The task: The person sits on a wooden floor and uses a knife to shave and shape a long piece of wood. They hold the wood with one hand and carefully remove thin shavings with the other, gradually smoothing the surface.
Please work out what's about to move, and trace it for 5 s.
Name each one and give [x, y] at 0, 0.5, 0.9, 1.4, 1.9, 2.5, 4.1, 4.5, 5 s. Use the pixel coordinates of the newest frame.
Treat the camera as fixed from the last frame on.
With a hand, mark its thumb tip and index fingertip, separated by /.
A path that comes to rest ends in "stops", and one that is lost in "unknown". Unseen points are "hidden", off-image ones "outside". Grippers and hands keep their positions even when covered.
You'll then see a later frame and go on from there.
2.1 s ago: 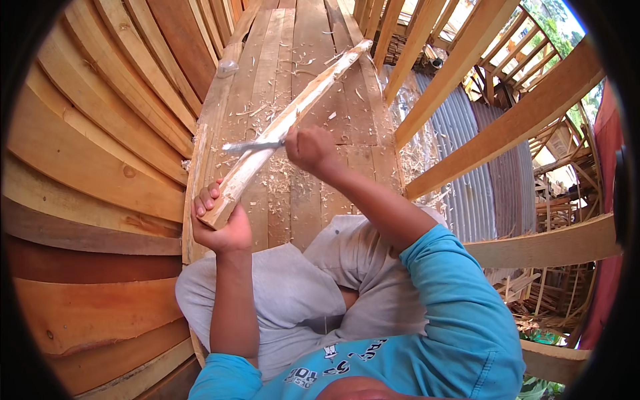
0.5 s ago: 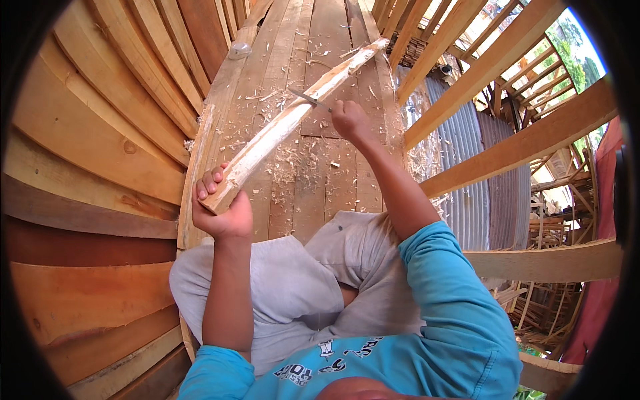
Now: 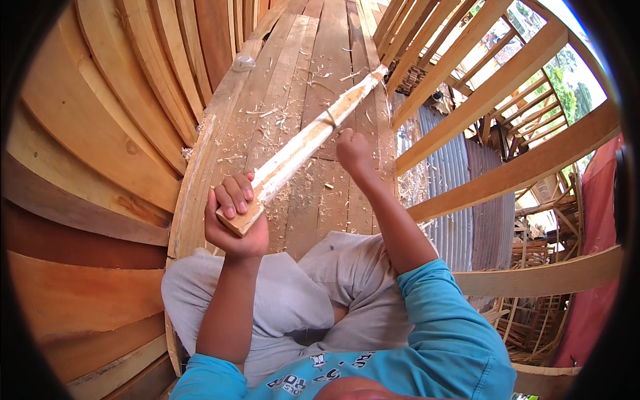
long pale wooden stick: [313, 136] [303, 137] [310, 131] [303, 129] [293, 131] [307, 133] [305, 133] [306, 134] [299, 133]
metal carving knife: [334, 123] [309, 132] [345, 112] [309, 128] [285, 143] [321, 124] [321, 122] [325, 124] [286, 143]
left hand: [213, 189]/[225, 216] [199, 188]/[210, 208] [203, 187]/[212, 208] [197, 193]/[203, 205] [195, 193]/[201, 207] [203, 191]/[211, 210] [200, 186]/[208, 207] [197, 189]/[206, 210] [194, 189]/[204, 209]
right hand: [348, 129]/[344, 147] [330, 133]/[331, 150] [361, 125]/[354, 140] [329, 135]/[326, 150] [306, 136]/[312, 154] [339, 125]/[334, 141] [333, 129]/[330, 147] [335, 131]/[332, 149] [315, 142]/[315, 160]

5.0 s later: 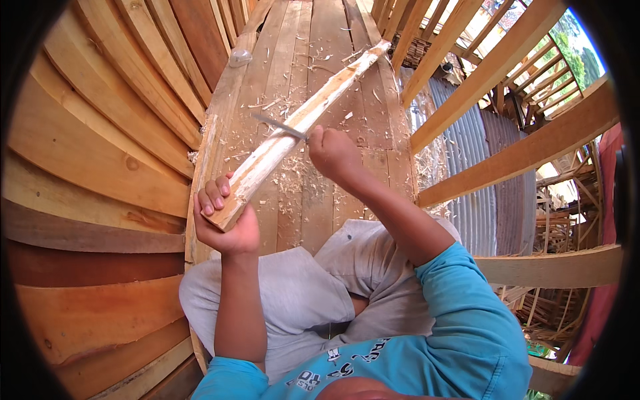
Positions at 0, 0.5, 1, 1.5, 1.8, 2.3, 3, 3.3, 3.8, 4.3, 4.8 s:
metal carving knife: [293, 132] [355, 89] [353, 91] [334, 99] [340, 93] [344, 93] [325, 104] [329, 96] [309, 106] [297, 115] [337, 95]
right hand: [323, 128]/[326, 146] [360, 106]/[357, 127] [367, 101]/[368, 119] [346, 104]/[354, 128] [345, 102]/[356, 131] [337, 104]/[344, 132] [332, 116]/[340, 138] [337, 107]/[343, 129] [325, 112]/[334, 134] [315, 120]/[325, 139] [335, 108]/[341, 130]

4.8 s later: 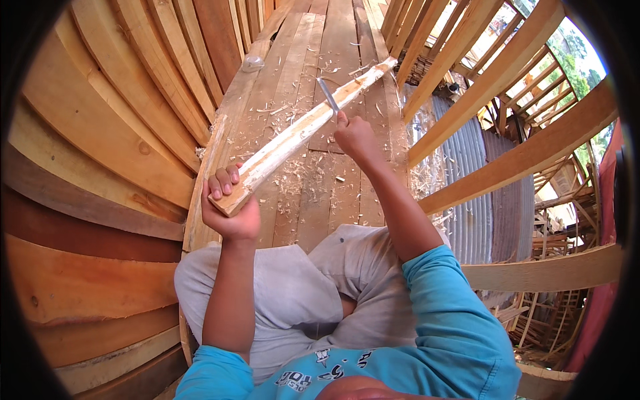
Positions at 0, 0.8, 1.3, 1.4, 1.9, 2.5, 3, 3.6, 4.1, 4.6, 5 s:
long pale wooden stick: [308, 124] [312, 126] [314, 124] [322, 127] [319, 131] [323, 120] [315, 125] [309, 127] stops
metal carving knife: [333, 105] [308, 116] [309, 114] [316, 117] [321, 126] [307, 119] [296, 121] [354, 97] [319, 121] [309, 135] [323, 121]
left hand: [205, 180]/[214, 198] [210, 176]/[218, 197] [216, 172]/[227, 193] [221, 171]/[232, 193] [223, 173]/[236, 194] [209, 176]/[220, 196] [206, 173]/[215, 196] [206, 173]/[217, 195] [211, 171]/[222, 196] [211, 177]/[225, 202] [207, 177]/[218, 202]
right hand: [331, 117]/[336, 138] [316, 124]/[327, 150] [317, 122]/[331, 153] [322, 122]/[340, 150] [323, 124]/[337, 152] [311, 123]/[332, 150] [299, 130]/[317, 158] [344, 114]/[367, 132] [322, 139]/[326, 141] [327, 137]/[328, 153] [337, 125]/[339, 140]

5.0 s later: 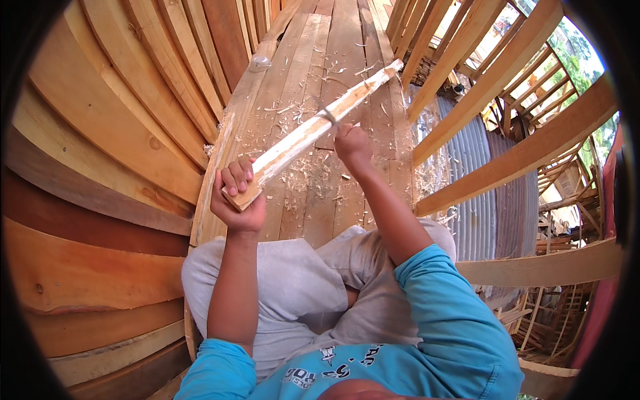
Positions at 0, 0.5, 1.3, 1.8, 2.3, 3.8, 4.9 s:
long pale wooden stick: [317, 125] [327, 121] [328, 115] [329, 112] [326, 110] [317, 115] [306, 134]
metal carving knife: [332, 119] [352, 112] [359, 117] [359, 107] [375, 95] [363, 88] [370, 103]
left hand: [220, 171]/[231, 195] [220, 166]/[229, 188] [228, 157]/[231, 173] [184, 160]/[194, 188] [164, 169]/[168, 197] [120, 214]/[118, 237] [98, 243]/[115, 254]
right hand: [346, 124]/[347, 139] [361, 123]/[352, 147] [358, 134]/[359, 144] [357, 121]/[357, 133] [362, 105]/[358, 117] [352, 89]/[338, 100] [348, 108]/[344, 115]

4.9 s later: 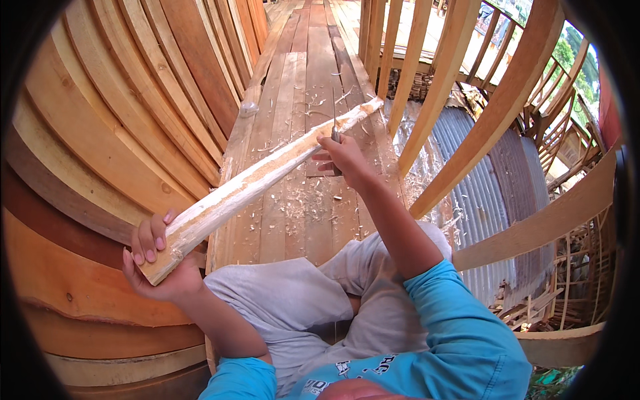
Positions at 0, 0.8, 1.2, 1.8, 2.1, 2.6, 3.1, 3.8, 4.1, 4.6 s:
long pale wooden stick: [276, 165] [299, 155] [331, 152] [344, 155] [335, 155] [325, 159] [324, 160] [314, 157] [303, 147] [300, 150]
metal carving knife: [335, 128] [344, 127] [359, 118] [363, 136] [358, 132] [350, 136] [351, 137] [356, 122] [345, 118] [306, 163]
left hand: [126, 254]/[139, 264] [191, 239]/[207, 244] [264, 240]/[272, 243] [323, 220]/[334, 201] [302, 215]/[321, 198] [291, 213]/[310, 188] [281, 213]/[308, 193] [256, 194]/[283, 180] [229, 192]/[259, 172] [226, 197]/[243, 175]
right hand: [316, 137]/[317, 144] [329, 138]/[328, 142] [337, 131]/[342, 137] [349, 143]/[350, 143] [339, 141]/[345, 145] [336, 142]/[340, 146] [335, 141]/[339, 147] [327, 134]/[338, 139] [329, 126]/[332, 136] [311, 172]/[317, 174]

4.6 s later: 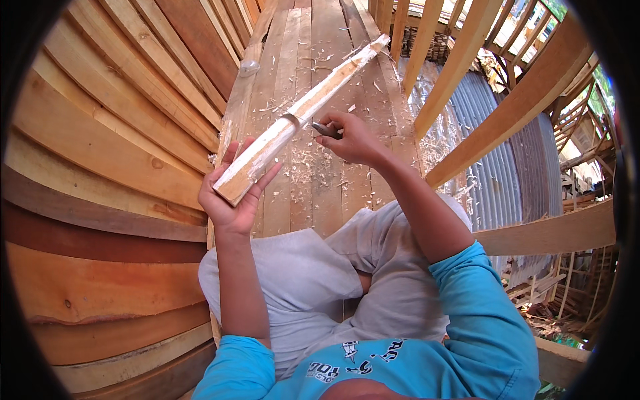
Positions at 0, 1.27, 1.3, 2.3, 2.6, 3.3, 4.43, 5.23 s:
long pale wooden stick: [303, 109] [305, 118] [310, 118] [305, 115] [308, 121] [311, 152] [311, 154] [309, 147]
metal carving knife: [311, 124] [313, 120] [324, 113] [357, 98] [325, 107] [313, 138] [311, 143] [312, 131]
left hand: [218, 169]/[237, 142] [217, 181]/[227, 209] [219, 181]/[228, 210] [224, 169]/[233, 198] [225, 168]/[243, 193] [135, 306]/[93, 264] [122, 282]/[100, 234] [138, 324]/[90, 261]
right hand: [317, 134]/[324, 136] [329, 117]/[335, 135] [333, 115]/[338, 133] [368, 98]/[367, 129] [303, 117]/[320, 139] [300, 150]/[319, 163] [300, 156]/[318, 167] [295, 143]/[315, 156]

